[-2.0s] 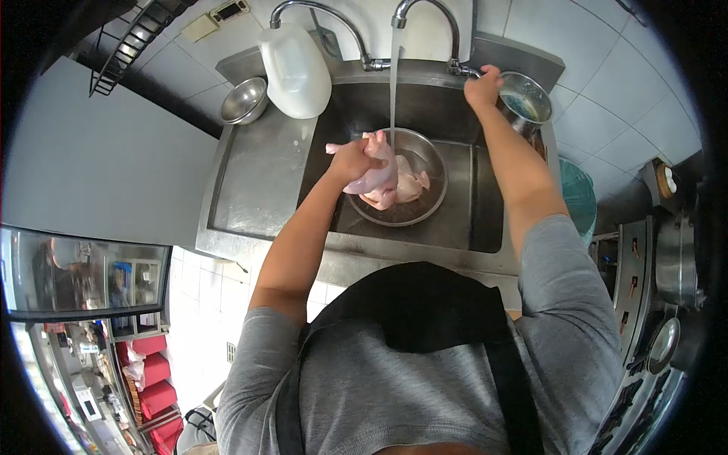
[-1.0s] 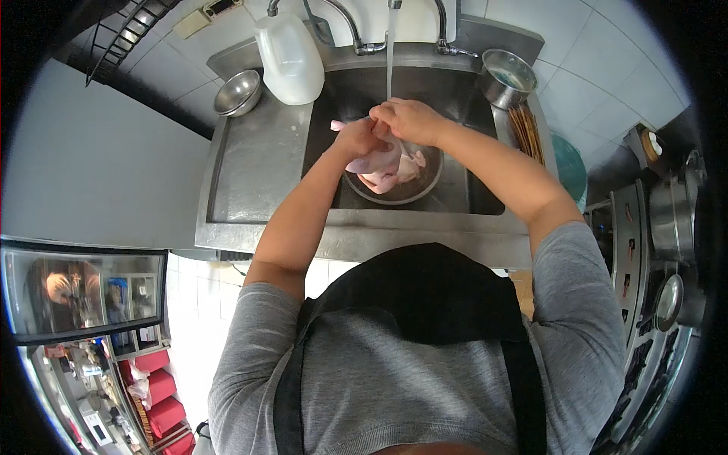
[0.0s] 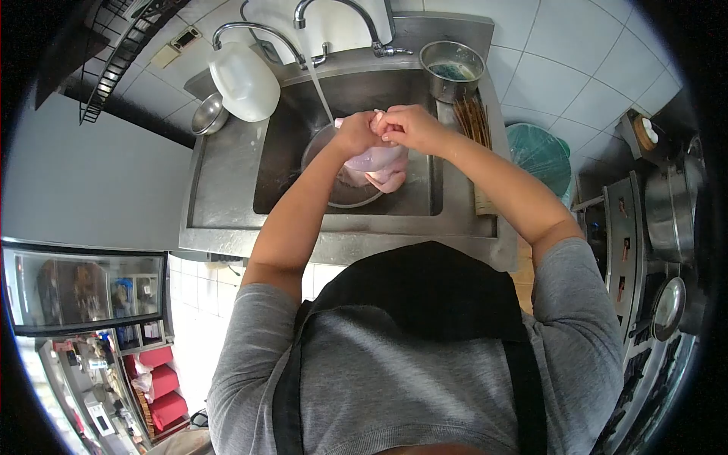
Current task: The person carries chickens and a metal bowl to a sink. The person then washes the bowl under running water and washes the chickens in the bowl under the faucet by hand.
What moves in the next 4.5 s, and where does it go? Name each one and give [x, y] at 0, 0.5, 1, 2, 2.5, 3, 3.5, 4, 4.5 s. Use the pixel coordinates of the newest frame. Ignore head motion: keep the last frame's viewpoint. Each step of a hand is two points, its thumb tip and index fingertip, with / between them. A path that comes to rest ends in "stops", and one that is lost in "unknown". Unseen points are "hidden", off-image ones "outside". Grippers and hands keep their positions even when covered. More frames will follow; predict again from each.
plump whole raw chicken: [379, 159] [394, 142] [380, 128] [321, 80] [321, 78] [318, 84] [314, 91] [321, 90] [300, 110]
left hand: [390, 144]/[382, 127] [395, 145]/[388, 124] [384, 169]/[375, 142] [328, 80]/[322, 69] [322, 88]/[320, 67] [312, 71]/[317, 71] [316, 76]/[310, 75] [331, 93]/[324, 89] [269, 110]/[299, 113]
right hand: [388, 134]/[385, 133] [502, 121]/[504, 117] [402, 104]/[375, 109] [332, 67]/[306, 73] [334, 72]/[317, 69] [333, 61]/[308, 57] [327, 63]/[300, 64] [339, 66]/[315, 65] [306, 84]/[304, 82]

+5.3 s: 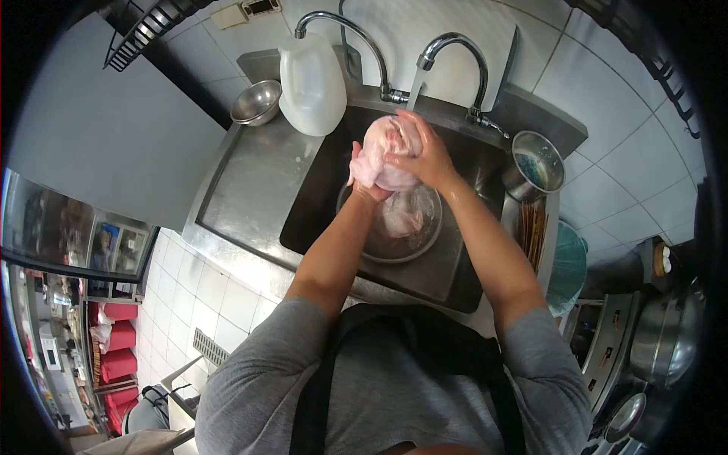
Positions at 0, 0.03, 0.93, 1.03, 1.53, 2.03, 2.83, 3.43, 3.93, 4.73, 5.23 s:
plump whole raw chicken: [388, 154] [388, 152] [383, 140] [382, 140] [391, 135] [393, 138] [434, 140] [408, 151] [412, 148] [400, 180] [384, 208]
left hand: [351, 140]/[392, 132] [351, 140]/[393, 132] [351, 138]/[381, 129] [348, 139]/[380, 129] [329, 146]/[383, 131] [364, 157]/[384, 139] [408, 116]/[424, 123] [390, 164]/[405, 132] [415, 144]/[422, 131] [399, 211]/[403, 182] [348, 184]/[366, 180]
right hand: [390, 159]/[400, 117] [389, 154]/[400, 113] [385, 136]/[399, 106] [382, 136]/[400, 110] [401, 127]/[399, 109] [408, 117]/[414, 113] [462, 129]/[466, 127] [416, 142]/[399, 135] [433, 144]/[405, 150] [409, 162]/[388, 147] [499, 122]/[494, 123]

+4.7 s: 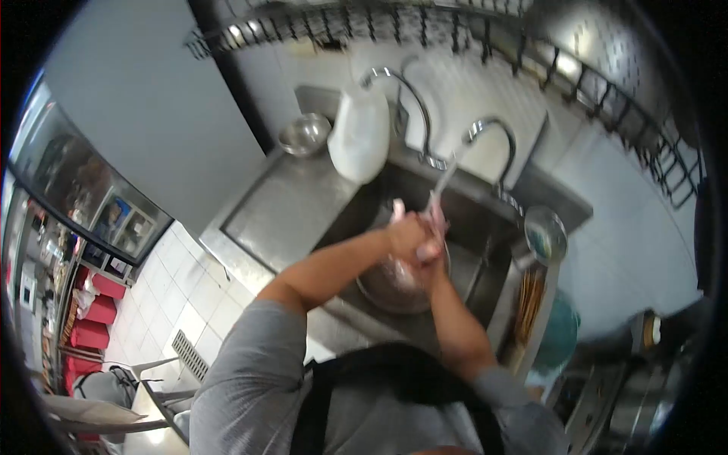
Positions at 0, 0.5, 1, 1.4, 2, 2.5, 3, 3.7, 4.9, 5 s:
plump whole raw chicken: [423, 237] [404, 259] [406, 254] [412, 235] [354, 231] [266, 226] stops
left hand: [419, 263]/[427, 238] [379, 230]/[395, 230] [359, 235]/[382, 229] [378, 217]/[400, 221] [325, 200]/[328, 207] [234, 214]/[240, 211] [342, 242]/[339, 224] [386, 273]/[381, 265] [395, 268]/[388, 257] [398, 265]/[392, 255]
right hand: [436, 222]/[420, 205] [517, 198]/[512, 198] [451, 217]/[457, 215] [411, 221]/[411, 212] [369, 234]/[357, 229] [407, 247]/[418, 245] [402, 249]/[407, 250] [406, 248]/[410, 244] [406, 265]/[409, 256] [405, 269]/[415, 252]

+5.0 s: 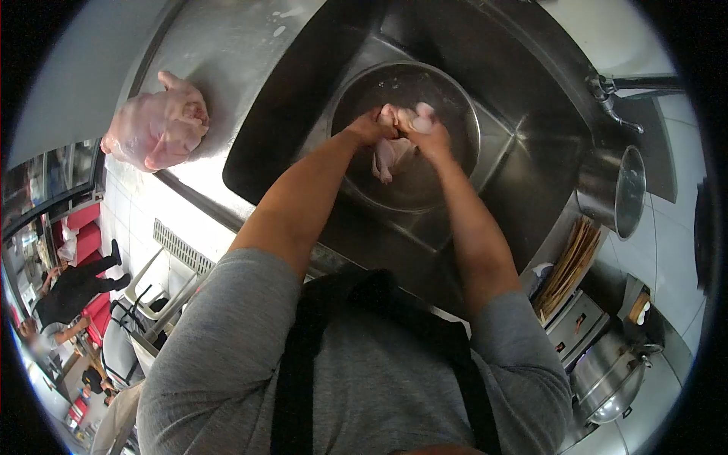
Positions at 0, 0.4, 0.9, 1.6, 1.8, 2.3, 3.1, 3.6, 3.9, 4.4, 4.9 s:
smaller whole raw chicken: [398, 141] [398, 144] [396, 157] [402, 132] [403, 129] [420, 117] [414, 128] [415, 89] [444, 103] [387, 206] [330, 135]
left hand: [397, 135]/[387, 113] [399, 141]/[390, 121] [388, 136]/[376, 125] [400, 126]/[377, 118] [385, 119]/[378, 109] [401, 132]/[393, 121] [413, 135]/[404, 124] [377, 81]/[404, 68] [427, 115]/[414, 10] [436, 175]/outside [378, 120]/[337, 24]
right hand: [406, 134]/[424, 108] [403, 133]/[410, 110] [404, 128]/[411, 121] [424, 114]/[433, 122] [421, 116]/[417, 112] [424, 117]/[420, 114] [427, 110]/[431, 116] [449, 121]/[467, 105] [454, 98]/[439, 77] [407, 143]/[394, 135] [455, 178]/[454, 174]

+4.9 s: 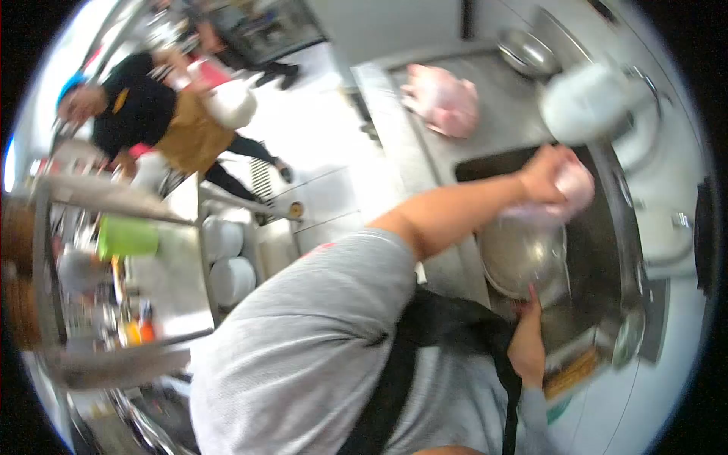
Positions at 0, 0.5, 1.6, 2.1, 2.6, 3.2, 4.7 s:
plump whole raw chicken: [441, 99] [441, 99] [441, 99] [441, 102] [512, 154] [502, 238] hidden
smaller whole raw chicken: [560, 191] [550, 196] [522, 216] [547, 237] [547, 237] [547, 237] hidden
large metal bowl: [523, 253] [565, 255] [522, 233] stops
left hand: [562, 202]/[573, 161] [553, 190]/[557, 151] [532, 219]/[532, 184] [439, 66]/[416, 66] [522, 198]/[541, 190] [452, 215]/[464, 209] [288, 135]/[292, 128]
right hand: [528, 285]/[524, 286] [580, 253]/[588, 241] [540, 227]/[549, 231] [511, 204]/[517, 202] [558, 160]/[538, 138] [527, 242]/[530, 242] [448, 41]/[454, 28]

